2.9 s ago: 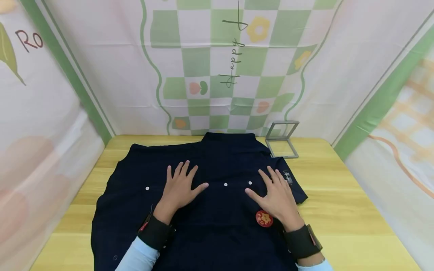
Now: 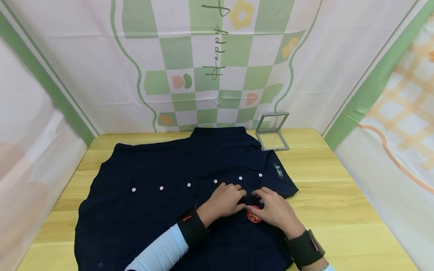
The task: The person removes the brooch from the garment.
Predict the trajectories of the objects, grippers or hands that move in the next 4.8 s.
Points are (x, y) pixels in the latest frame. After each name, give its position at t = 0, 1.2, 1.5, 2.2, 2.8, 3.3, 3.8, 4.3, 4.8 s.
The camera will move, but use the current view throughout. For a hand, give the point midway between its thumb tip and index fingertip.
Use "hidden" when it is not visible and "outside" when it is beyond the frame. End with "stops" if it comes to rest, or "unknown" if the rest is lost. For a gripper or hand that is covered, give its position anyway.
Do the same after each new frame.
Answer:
left hand: (253, 203) (254, 214) stops
right hand: (257, 203) (258, 215) (258, 216) (257, 215) (258, 215) (266, 215) (265, 218) (265, 217) (264, 209)

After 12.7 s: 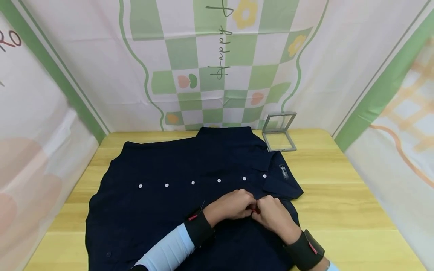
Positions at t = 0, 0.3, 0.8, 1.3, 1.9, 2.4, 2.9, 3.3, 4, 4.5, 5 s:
right hand: (267, 216) (267, 217) (267, 217) (268, 217) (266, 218) (261, 213) stops

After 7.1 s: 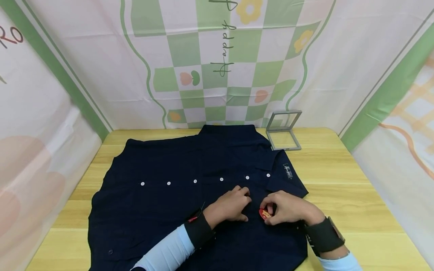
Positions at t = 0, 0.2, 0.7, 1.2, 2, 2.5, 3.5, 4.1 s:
round red and gold brooch: (265, 215) (265, 214) (259, 210) (228, 197) (210, 196) (208, 197) (206, 177) (207, 171)
left hand: (257, 213) (257, 213) (257, 212) (231, 197) (214, 199) (214, 199) (209, 177) (210, 171)
right hand: (271, 219) (271, 219) (265, 215) (233, 200) (214, 199) (213, 200) (216, 179) (218, 171)

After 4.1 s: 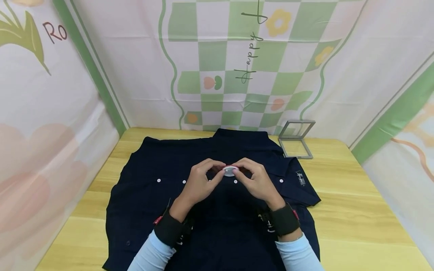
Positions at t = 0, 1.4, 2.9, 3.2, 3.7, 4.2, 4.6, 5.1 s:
round red and gold brooch: (230, 171) (227, 161) (228, 165) stops
left hand: (233, 171) (228, 162) (230, 165) stops

